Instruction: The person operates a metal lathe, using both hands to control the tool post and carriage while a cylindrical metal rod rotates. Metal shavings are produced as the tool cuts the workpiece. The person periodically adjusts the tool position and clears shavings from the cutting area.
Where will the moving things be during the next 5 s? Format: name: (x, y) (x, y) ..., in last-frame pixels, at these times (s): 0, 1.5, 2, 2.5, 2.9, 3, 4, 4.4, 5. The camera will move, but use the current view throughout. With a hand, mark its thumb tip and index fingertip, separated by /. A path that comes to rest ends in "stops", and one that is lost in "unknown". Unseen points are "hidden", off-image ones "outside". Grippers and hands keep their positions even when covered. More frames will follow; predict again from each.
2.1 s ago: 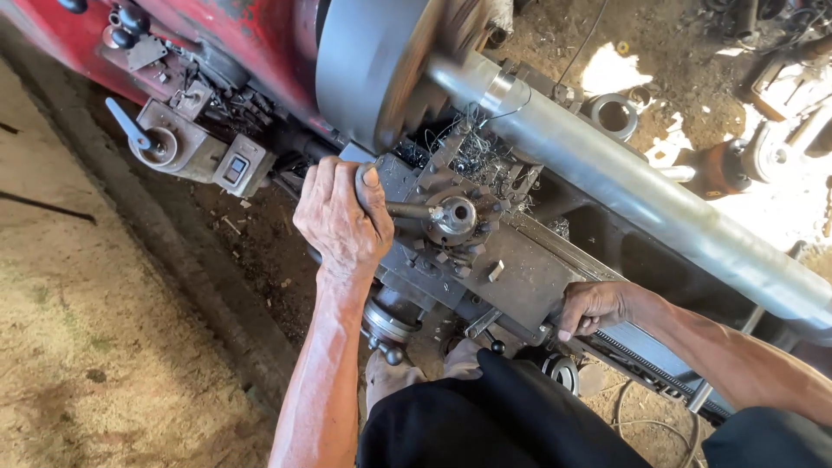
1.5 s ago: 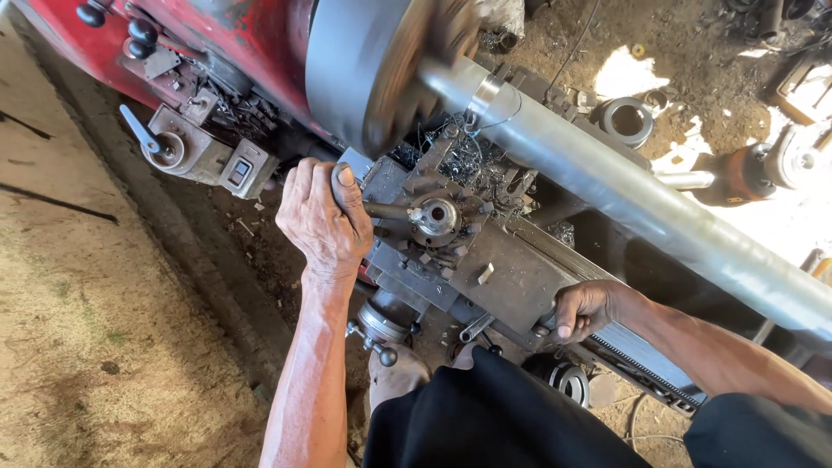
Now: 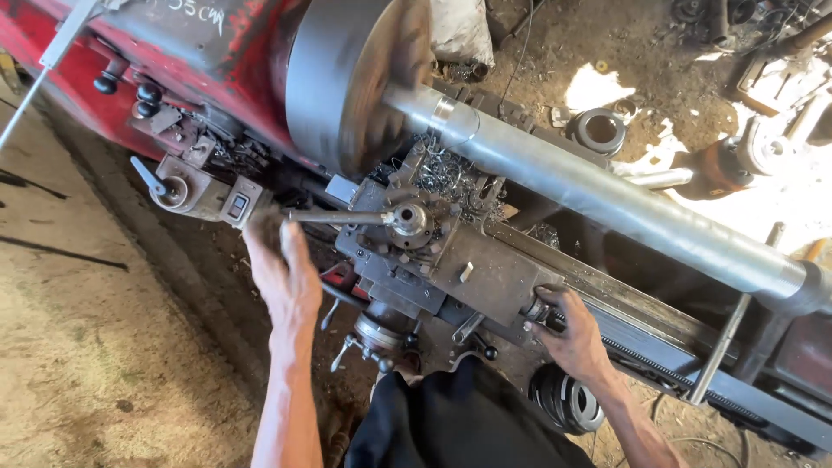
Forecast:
left hand: (288, 224)/(277, 213) (375, 358)/(334, 340) (376, 357)/(334, 341) (375, 357)/(330, 338) (375, 356)/(330, 338) (376, 356)/(332, 339) (376, 355)/(333, 340) (378, 357)/(336, 345) (379, 357)/(339, 351)
right hand: (527, 323)/(539, 296) (535, 316)/(542, 289) (533, 319)/(549, 284) (538, 331)/(544, 281) (535, 332)/(552, 315) (535, 337)/(557, 286) (524, 324)/(542, 294) (550, 294)/(533, 307) (535, 318)/(544, 291)

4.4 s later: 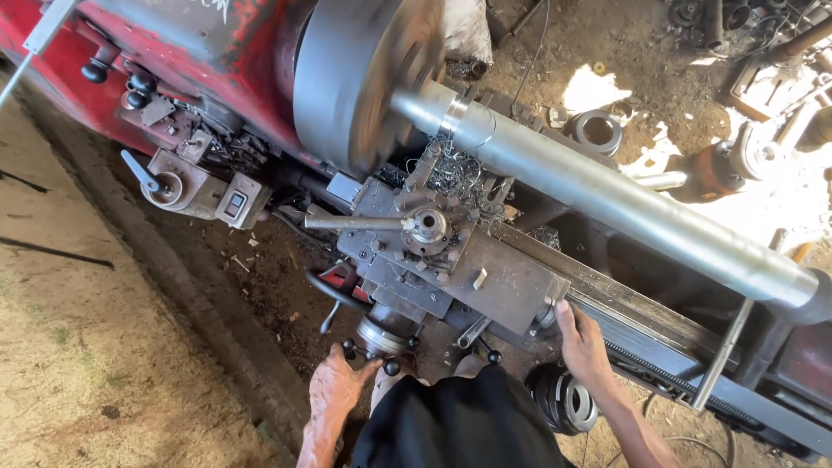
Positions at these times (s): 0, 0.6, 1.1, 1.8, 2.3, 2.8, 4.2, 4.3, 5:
small compound slide handwheel: (553, 316) (545, 310) (545, 314) (543, 312) hidden hidden (509, 316) (510, 309) (495, 313)
cross-slide handwheel with ball knobs: (377, 347) (376, 345) (378, 345) (371, 347) (340, 345) stops
left hand: (381, 362)/(337, 349) (382, 362)/(341, 356) (377, 361)/(338, 348) (382, 351)/(349, 330) outside/(401, 443) outside (436, 328)/(465, 295) (457, 324)/(480, 299) (444, 289)/(437, 265)
right hand: (563, 301)/(543, 313) (546, 325)/(555, 297) (535, 336)/(537, 333) (548, 329)/(556, 289) (510, 290)/(514, 281) (344, 264)/(344, 265) (502, 344)/(520, 334) (502, 332)/(513, 326) (495, 338)/(506, 334)

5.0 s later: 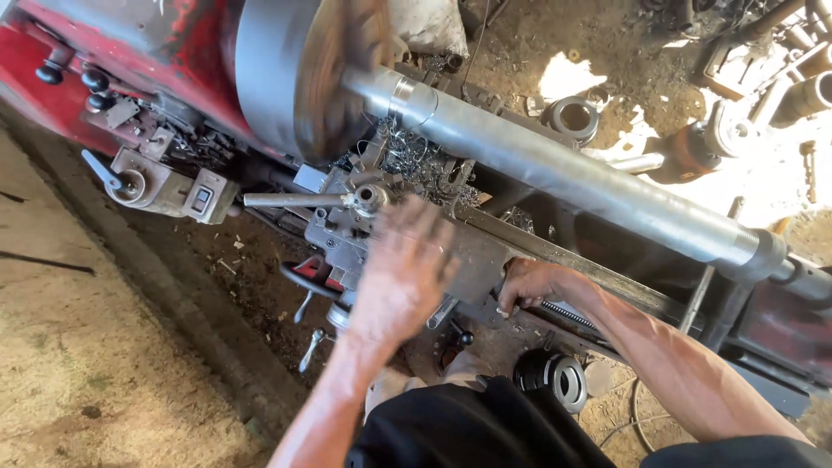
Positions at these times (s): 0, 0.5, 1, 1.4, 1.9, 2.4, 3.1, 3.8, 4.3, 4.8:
left hand: (452, 252)/(444, 227) (309, 174)/(299, 195) (303, 171)/(297, 192) (305, 173)/(300, 193) (306, 174)/(302, 194) (304, 171)/(302, 194) (302, 172)/(299, 195) (288, 160)/(291, 193) unknown
right hand: (504, 310)/(515, 306) (511, 311)/(518, 299) (491, 309)/(506, 284) (503, 301)/(513, 285) (509, 299)/(510, 292) (504, 310)/(510, 309) (503, 316)/(515, 305) (503, 302)/(500, 303) (507, 301)/(513, 283) (502, 301)/(507, 302)

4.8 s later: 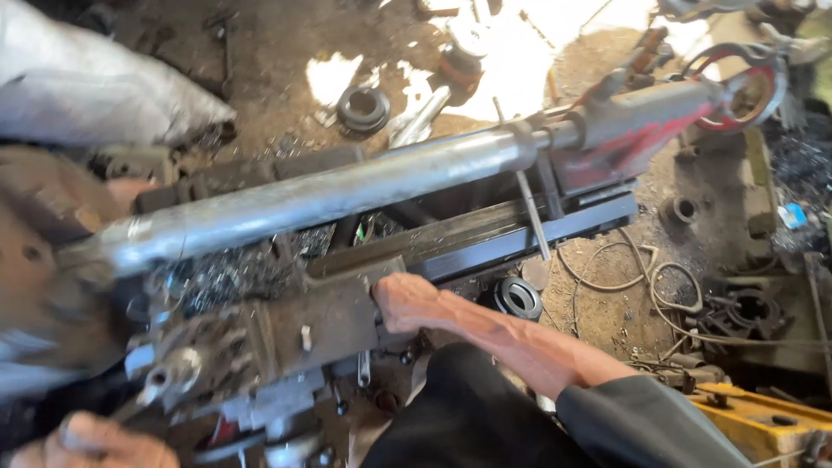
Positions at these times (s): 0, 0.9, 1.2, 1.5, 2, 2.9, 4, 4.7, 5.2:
small compound slide handwheel: (381, 308) (382, 311) (379, 313) (377, 318) (390, 308) (397, 299) (373, 319) (386, 309) (402, 303)
left hand: (61, 418)/(59, 421) (62, 428)/(97, 441) (59, 432)/(87, 438) (52, 437)/(84, 447) (61, 432)/(85, 442) (61, 428)/(90, 439) (46, 441)/(82, 449) (78, 423)/(95, 430) (59, 433)/(87, 438)
right hand: (393, 320)/(396, 317) (401, 331)/(399, 322) (401, 330)/(398, 311) (395, 328)/(392, 306) (402, 319)/(394, 297) (407, 319)/(413, 306) (387, 338)/(390, 322) (399, 320)/(383, 297) (405, 316)/(415, 304)

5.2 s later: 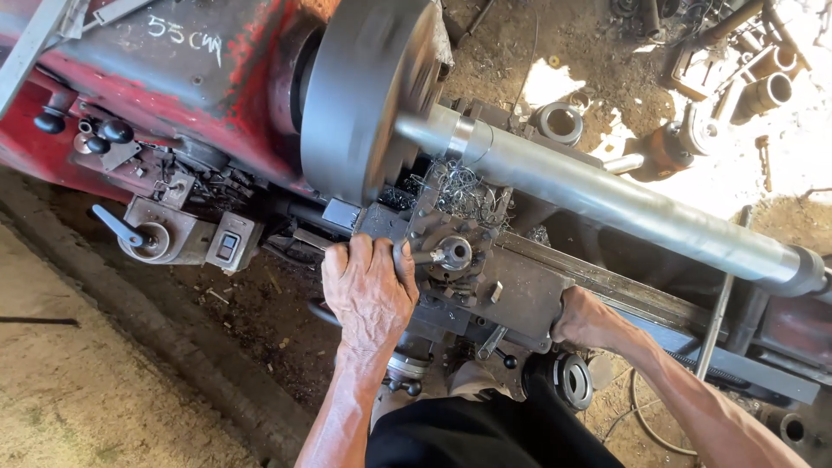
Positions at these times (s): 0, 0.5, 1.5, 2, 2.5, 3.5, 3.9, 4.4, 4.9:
small compound slide handwheel: (559, 321) (562, 319) (560, 320) (561, 314) (555, 322) (559, 315) (573, 320) (580, 323) (584, 323)
right hand: (557, 334)/(568, 331) (563, 341)/(569, 333) (576, 331)/(566, 335) (550, 340)/(563, 304) (561, 341)/(573, 333) (560, 342)/(556, 331) (599, 290)/(585, 314) (585, 304)/(564, 326) (571, 335)/(570, 306)

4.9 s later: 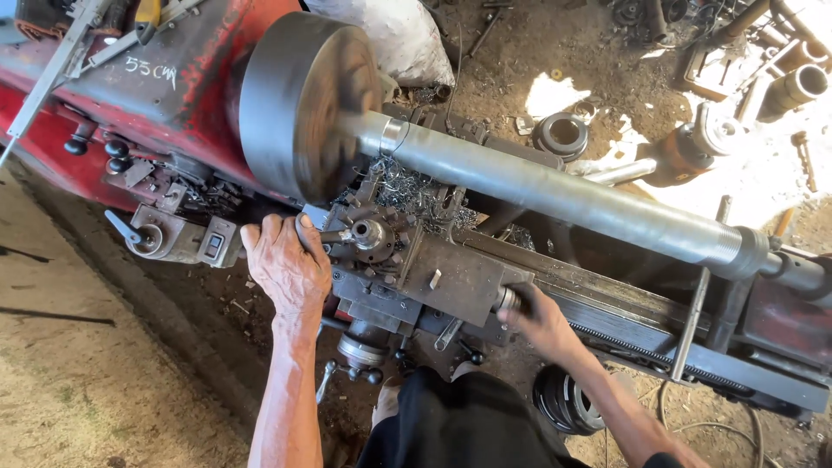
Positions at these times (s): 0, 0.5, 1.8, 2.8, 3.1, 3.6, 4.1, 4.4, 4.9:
right hand: (495, 312)/(504, 288) (496, 324)/(511, 289) (504, 326)/(514, 295) (497, 326)/(517, 301) (505, 324)/(517, 304) (502, 337)/(513, 312) (496, 324)/(518, 303) (505, 327)/(516, 307) (503, 335)/(526, 323)

